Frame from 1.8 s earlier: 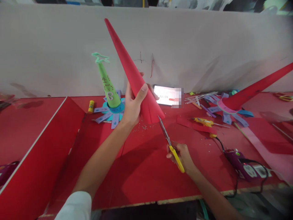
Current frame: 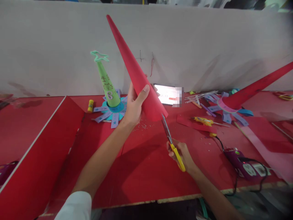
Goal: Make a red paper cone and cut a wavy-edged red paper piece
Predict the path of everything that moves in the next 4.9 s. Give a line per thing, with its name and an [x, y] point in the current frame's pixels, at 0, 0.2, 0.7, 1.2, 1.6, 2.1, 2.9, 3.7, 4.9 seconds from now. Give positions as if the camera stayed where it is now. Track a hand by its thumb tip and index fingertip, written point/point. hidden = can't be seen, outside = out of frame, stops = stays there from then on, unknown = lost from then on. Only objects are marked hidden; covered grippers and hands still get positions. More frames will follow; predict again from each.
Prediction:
red paper cone: [139, 79] [138, 79] [139, 79] [139, 79] [137, 79] [132, 79] [139, 85] [137, 84] [138, 89]
left hand: [150, 83]/[148, 78] [150, 83]/[147, 76] [150, 83]/[147, 78] [149, 83]/[147, 76] [145, 79]/[142, 81] [142, 78]/[138, 77] [149, 86]/[143, 84] [148, 85]/[143, 85] [148, 85]/[139, 81]

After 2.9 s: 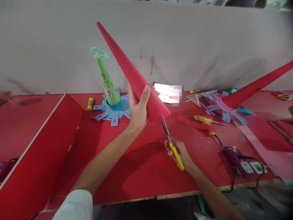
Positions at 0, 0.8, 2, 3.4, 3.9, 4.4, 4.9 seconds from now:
red paper cone: [139, 82] [137, 81] [138, 87] [142, 121] [139, 126] [140, 129] [144, 132]
scissors with yellow and red handles: [171, 144] [170, 143] [169, 144] [166, 139] stops
yellow hot glue gun: [205, 121] [205, 121] [205, 121] [205, 121] [208, 122] [213, 122] [218, 122]
left hand: [149, 84]/[143, 82] [148, 83]/[143, 83] [148, 82]/[139, 78] [145, 109]/[146, 114] [142, 117]/[141, 118] [144, 120]/[143, 120] [148, 122]/[146, 120]
right hand: [166, 150]/[166, 149] [166, 150]/[165, 149] [166, 151]/[164, 147] [210, 123]/[212, 127] [206, 121]/[206, 126] unknown

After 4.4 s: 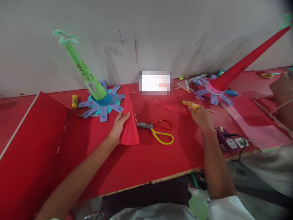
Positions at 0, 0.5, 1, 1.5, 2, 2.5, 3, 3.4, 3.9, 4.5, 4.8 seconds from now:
red paper cone: [130, 122] [133, 124] [131, 125] [130, 122] [127, 134] [131, 134] [133, 136] stops
yellow hot glue gun: [196, 106] [199, 105] [167, 105] [153, 107] [154, 107] [154, 118] [159, 116] [160, 111] [147, 106] [144, 113] [144, 113]
left hand: [133, 112]/[132, 112] [136, 114]/[135, 112] [131, 114]/[131, 111] [131, 120]/[129, 113] [122, 132]/[115, 118] [123, 138]/[127, 131] [131, 141]/[137, 129] [136, 141]/[141, 129] [134, 139]/[137, 129] [134, 145]/[139, 131] [134, 144]/[138, 133]

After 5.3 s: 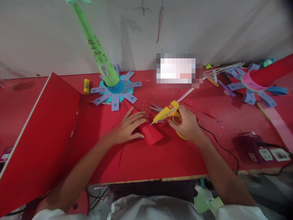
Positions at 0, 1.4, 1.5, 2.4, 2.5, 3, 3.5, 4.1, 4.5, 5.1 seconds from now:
yellow hot glue gun: [168, 112] [160, 114] [160, 114] [159, 116] [160, 116] [160, 116] [158, 110] [158, 110] [159, 112] [161, 115]
left hand: [144, 137]/[148, 121] [141, 133]/[144, 119] [141, 133]/[144, 119] [141, 134]/[144, 120] [141, 134]/[144, 120] [142, 133]/[144, 117] [143, 132]/[143, 113] stops
right hand: [168, 119]/[173, 114] [160, 120]/[166, 116] [160, 120]/[166, 117] [162, 120]/[164, 116] [163, 121]/[164, 115] [160, 121]/[163, 115] [160, 116]/[163, 114] [162, 116]/[164, 115] [164, 117]/[165, 117] [166, 120]/[168, 119]

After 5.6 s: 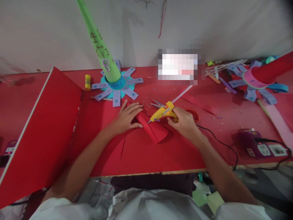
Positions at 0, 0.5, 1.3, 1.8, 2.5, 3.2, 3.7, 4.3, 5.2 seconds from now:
red paper cone: [149, 126] [150, 125] [149, 125] [149, 125] [149, 125] [149, 124] [149, 124] [150, 126] [160, 118]
yellow hot glue gun: [164, 112] [165, 115] [170, 118] [172, 121] [175, 125] [189, 126] [202, 120] [218, 115] [223, 115]
left hand: [144, 127]/[145, 110] [144, 127]/[144, 110] [144, 126]/[144, 110] [144, 126]/[144, 110] [144, 127]/[145, 109] [144, 126]/[145, 109] [144, 126]/[144, 110] [145, 128]/[145, 115] [153, 119]/[158, 105]
right hand: [169, 117]/[170, 117] [171, 119]/[172, 120] [176, 123]/[175, 122] [177, 126]/[177, 126] [181, 130]/[181, 132] [187, 132]/[193, 130] unknown

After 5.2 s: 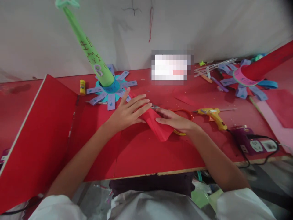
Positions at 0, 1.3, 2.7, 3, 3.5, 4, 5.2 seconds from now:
red paper cone: [152, 119] [147, 109] [149, 109] [149, 108] [149, 108] [149, 108] [145, 116]
left hand: [146, 120]/[150, 107] [145, 119]/[143, 107] [146, 119]/[145, 107] [145, 119]/[146, 107] [146, 120]/[146, 108] [145, 119]/[146, 109] [143, 116]/[141, 108]
right hand: [154, 118]/[148, 111] [148, 122]/[144, 107] [151, 118]/[147, 106] [151, 119]/[147, 106] [149, 122]/[147, 107] [149, 121]/[147, 107] [146, 129]/[145, 106]

